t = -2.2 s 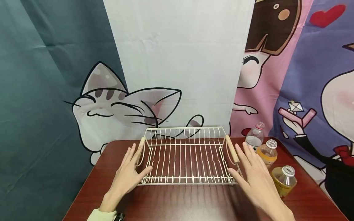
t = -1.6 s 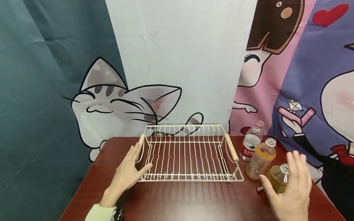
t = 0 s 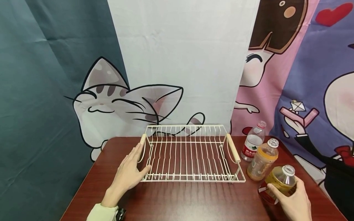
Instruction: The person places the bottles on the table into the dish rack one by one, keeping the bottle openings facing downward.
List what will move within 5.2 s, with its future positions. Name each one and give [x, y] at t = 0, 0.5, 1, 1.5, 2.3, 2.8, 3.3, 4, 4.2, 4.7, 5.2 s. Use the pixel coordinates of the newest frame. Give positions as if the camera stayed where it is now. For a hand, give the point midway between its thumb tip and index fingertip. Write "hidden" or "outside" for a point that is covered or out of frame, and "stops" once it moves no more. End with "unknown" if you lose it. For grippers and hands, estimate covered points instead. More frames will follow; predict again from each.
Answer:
bottle with yellow and red label: [278, 184] [282, 181] [274, 178] [259, 173] [236, 166] [227, 163] [220, 162] [212, 164] [211, 165] [210, 166] [205, 165]
left hand: [145, 155] [145, 155] [145, 154] [145, 155] [146, 154] [152, 154] [179, 162] [201, 166] [203, 168] [202, 168] [198, 167]
right hand: [283, 182] [289, 180] [275, 174] [254, 168] [233, 166] [227, 164] [221, 164] [214, 167] [212, 167] [209, 167] [205, 169]

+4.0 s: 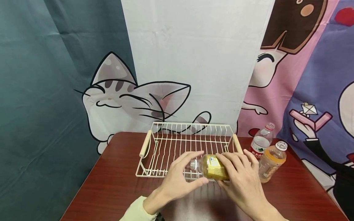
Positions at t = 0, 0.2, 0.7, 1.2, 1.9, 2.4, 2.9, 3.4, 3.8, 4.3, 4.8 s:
bottle with yellow and red label: [218, 167] [217, 168] [215, 169] [211, 167] [211, 156] [218, 159] [217, 159] [218, 159] [224, 156] [221, 151] [212, 144]
left hand: [206, 166] [207, 168] [207, 168] [202, 167] [192, 160] [198, 167] [197, 168] [196, 169] [184, 174] [152, 159] [146, 157]
right hand: [219, 168] [216, 168] [213, 168] [210, 170] [240, 157] [225, 158] [221, 156] [222, 154] [229, 151] [226, 144] [217, 134]

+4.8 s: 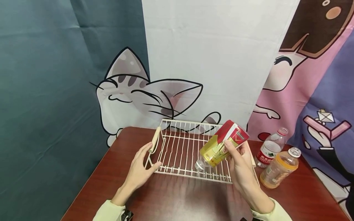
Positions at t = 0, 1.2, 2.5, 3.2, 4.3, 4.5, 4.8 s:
bottle with yellow and red label: [223, 145] [181, 122] [177, 131] stops
right hand: [228, 136] [182, 113] [177, 123] [176, 124] [181, 120] [185, 116] [191, 114]

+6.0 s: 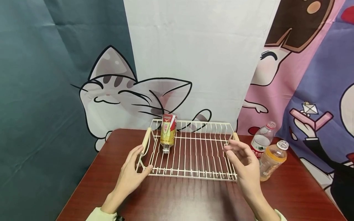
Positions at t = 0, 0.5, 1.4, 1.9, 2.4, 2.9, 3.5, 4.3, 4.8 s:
right hand: [229, 147] [242, 150] [289, 155] [286, 155] [273, 157] [269, 159] [272, 159] [273, 157] [266, 159]

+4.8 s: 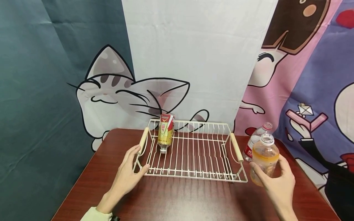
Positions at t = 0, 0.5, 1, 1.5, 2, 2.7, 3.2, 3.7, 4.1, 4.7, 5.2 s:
clear bottle with orange-banded label: [264, 161] [255, 159] [241, 160] [227, 161] [218, 162] [211, 164] [211, 165] [209, 159] [211, 153] [210, 149] [212, 148]
left hand: [143, 156] [143, 156] [144, 155] [147, 154] [172, 160] [198, 165] [200, 167] [194, 162] [190, 160] [190, 162] [193, 163]
right hand: [262, 159] [253, 159] [240, 157] [229, 160] [221, 161] [212, 163] [211, 164] [216, 157] [246, 145] [222, 145] [216, 143]

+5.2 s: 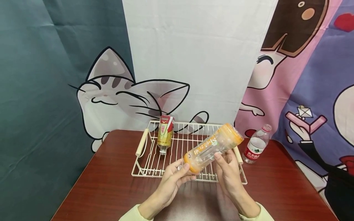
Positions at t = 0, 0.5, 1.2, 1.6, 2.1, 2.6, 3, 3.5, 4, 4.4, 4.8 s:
clear bottle with orange-banded label: [211, 149] [212, 150] [219, 141] [220, 138] [217, 134] [199, 123] [190, 117] [186, 115] [184, 122] [182, 127] [181, 130]
left hand: [192, 164] [193, 165] [156, 157] [147, 158] stops
right hand: [215, 145] [215, 143] [221, 134] [222, 129] [217, 127] [200, 115] [190, 109] [185, 108] [182, 115] [181, 121] [180, 123]

